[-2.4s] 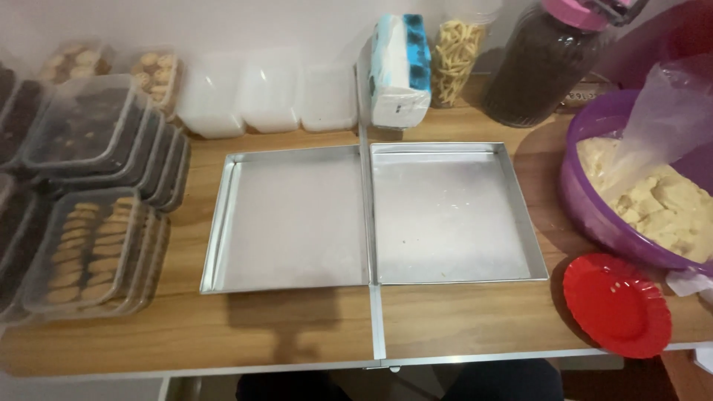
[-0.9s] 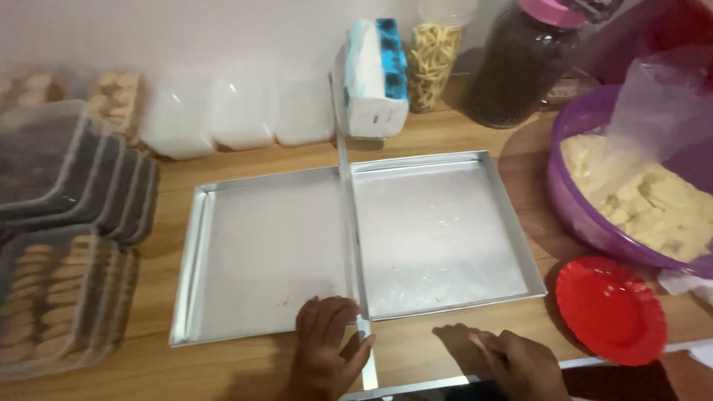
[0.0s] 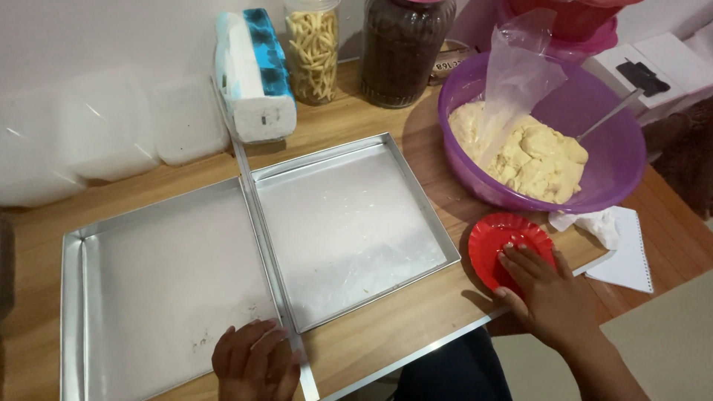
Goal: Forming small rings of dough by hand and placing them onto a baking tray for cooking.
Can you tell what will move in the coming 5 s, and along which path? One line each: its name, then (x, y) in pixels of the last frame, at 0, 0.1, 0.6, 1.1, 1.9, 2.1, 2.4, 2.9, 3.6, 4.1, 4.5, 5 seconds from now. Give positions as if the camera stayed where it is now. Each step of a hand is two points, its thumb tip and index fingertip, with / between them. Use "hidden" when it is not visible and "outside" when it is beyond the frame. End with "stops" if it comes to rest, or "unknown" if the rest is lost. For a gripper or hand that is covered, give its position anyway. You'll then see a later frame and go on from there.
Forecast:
small piece of yellow dough: hidden hidden hidden hidden (543, 131) (558, 121) (585, 101) (493, 155) (321, 256) (355, 232) (528, 266) (659, 335)
left hand: (298, 351)/(282, 334) (296, 351)/(282, 336) (290, 353)/(286, 346) (289, 349)/(288, 349) (289, 346)/(289, 347) (288, 345)/(290, 345) (289, 344)/(290, 345) (291, 342)/(291, 327) (299, 229)/(318, 224) (227, 296)/(270, 215) (442, 266)/(453, 239) (526, 319)/(506, 260)
right hand: (498, 288)/(502, 258) (504, 286)/(505, 253) (527, 247)/(535, 259) (593, 157)/(600, 158) (543, 143)/(541, 125) (556, 134)/(549, 121) (579, 105)/(574, 96) unknown

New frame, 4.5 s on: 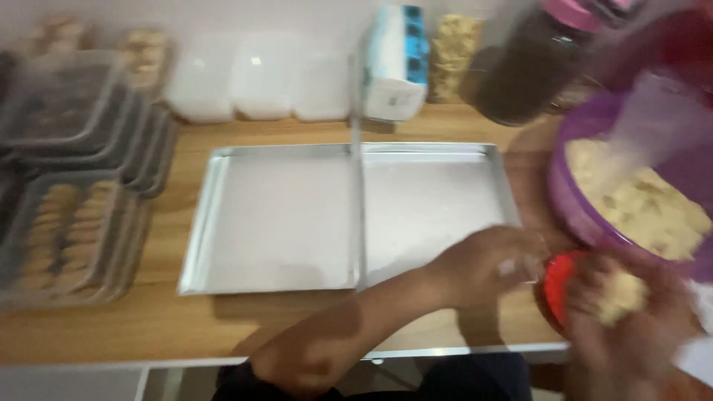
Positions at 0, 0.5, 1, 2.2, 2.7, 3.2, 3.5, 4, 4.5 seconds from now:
small piece of yellow dough: (621, 295) outside outside hidden hidden (419, 219) (418, 210) (406, 219) (394, 228)
left hand: (530, 268)/(544, 250) (590, 357)/(581, 297) (572, 288)/(588, 294) (387, 227)/(398, 182) (365, 198)/(381, 170) (389, 192)/(425, 177) (384, 209)/(418, 202) (373, 201)/(403, 215) (337, 191)/(390, 164)
right hand: (633, 258)/(621, 265) outside outside (397, 237)/(378, 187) (413, 247)/(394, 173) (412, 228)/(396, 174) (404, 223)/(384, 178) (400, 297)/(364, 237) (401, 302)/(383, 220)

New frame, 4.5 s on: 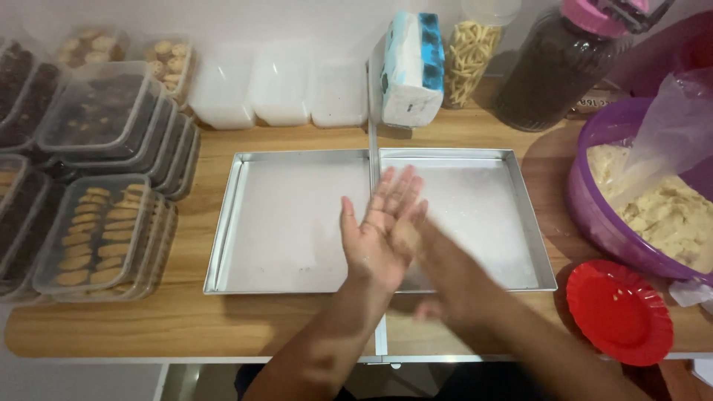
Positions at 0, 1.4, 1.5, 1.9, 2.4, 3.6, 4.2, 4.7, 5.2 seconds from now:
small piece of yellow dough: (408, 236) (438, 242) (433, 245) (411, 259) (416, 261) hidden hidden hidden hidden
left hand: (352, 198)/(405, 172) (381, 216)/(439, 194) (368, 211)/(431, 185) (362, 204)/(439, 181) (364, 203)/(447, 180) (371, 202)/(442, 182) (379, 207)/(436, 185) (402, 211)/(451, 198) (351, 205)/(407, 175)
right hand: (414, 309)/(397, 228) (425, 290)/(400, 206) (422, 331)/(383, 245) (478, 360)/(426, 264) (461, 359)/(423, 269) (423, 281)/(400, 238) (423, 308)/(384, 256) (435, 322)/(397, 229) (433, 343)/(382, 244)

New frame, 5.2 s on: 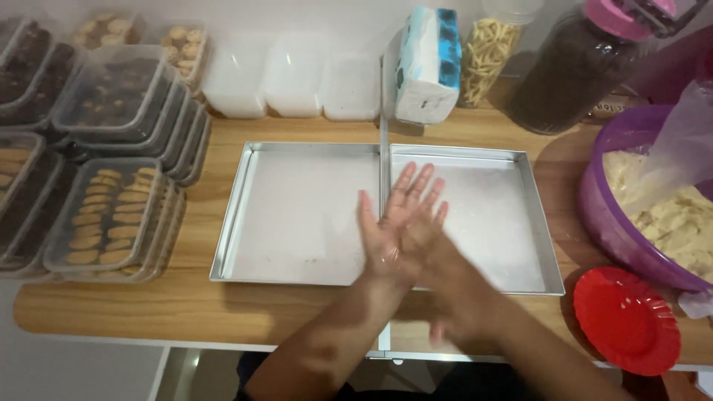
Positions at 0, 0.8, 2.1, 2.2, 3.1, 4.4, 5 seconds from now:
small piece of yellow dough: hidden hidden hidden hidden (451, 246) hidden (419, 267)
left hand: (362, 200)/(420, 172) (392, 206)/(437, 184) (361, 198)/(423, 168) (398, 212)/(454, 191) (379, 221)/(451, 210) (396, 229)/(449, 198) (384, 211)/(443, 190)
right hand: (442, 339)/(393, 239) (451, 351)/(389, 268) (434, 356)/(388, 272) (432, 336)/(390, 250) (468, 255)/(442, 174) (410, 315)/(380, 232) (418, 378)/(359, 291)

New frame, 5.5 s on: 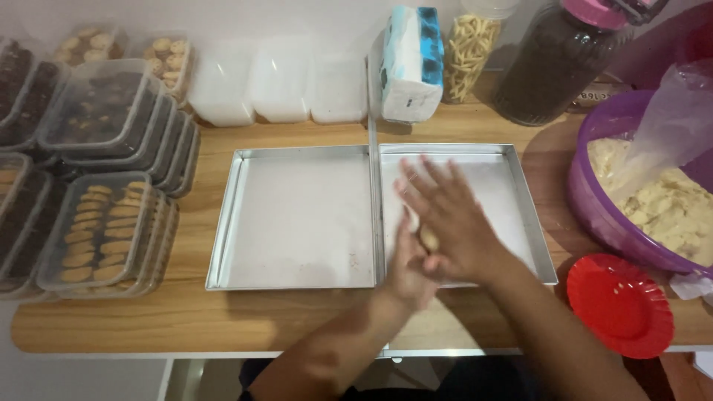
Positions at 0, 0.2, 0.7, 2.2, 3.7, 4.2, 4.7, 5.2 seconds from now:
small piece of yellow dough: (429, 237) (426, 233) (421, 224) hidden (410, 259) (429, 241) (457, 229) (445, 228)
left hand: (405, 248)/(435, 194) (389, 196)/(433, 169) (361, 196)/(420, 172) (345, 208)/(409, 169) (345, 209)/(432, 174) (348, 204)/(400, 169) (463, 248)/(452, 207) (455, 241)/(454, 211)
right hand: (423, 290)/(396, 209) (409, 339)/(354, 256) (415, 277)/(382, 199) (406, 358)/(352, 267) (415, 336)/(415, 266) (421, 273)/(429, 249) (493, 235)/(446, 220) (458, 246)/(487, 200)

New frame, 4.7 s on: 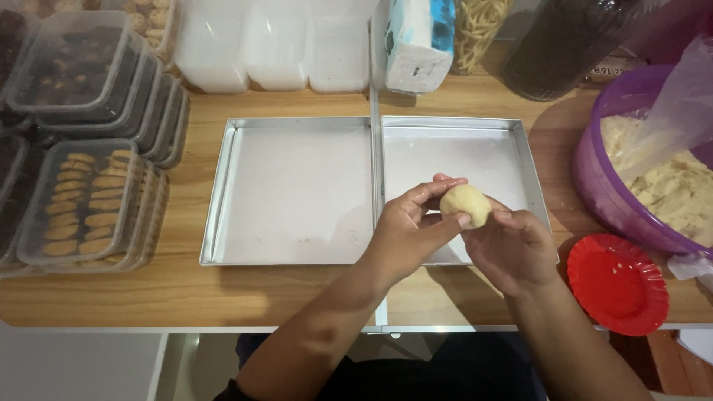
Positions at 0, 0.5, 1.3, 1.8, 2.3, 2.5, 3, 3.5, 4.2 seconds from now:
small piece of yellow dough: (465, 206) (451, 204) (457, 204) (462, 206) (468, 203) (459, 196) (468, 189) (476, 191) (436, 192)
left hand: (469, 225)/(459, 183) (461, 218)/(462, 186) (460, 212)/(456, 194) (458, 216)/(459, 209) (455, 203)/(465, 198) (447, 190)/(454, 188) (450, 203)/(466, 189) (453, 208)/(465, 207) (421, 198)/(435, 175)
right hand: (503, 212)/(455, 196) (464, 223)/(496, 175) (459, 224)/(515, 146) (466, 220)/(518, 147) (482, 212)/(495, 164) (475, 226)/(486, 200) (457, 227)/(472, 194) (477, 198)/(466, 184) (443, 237)/(443, 205)

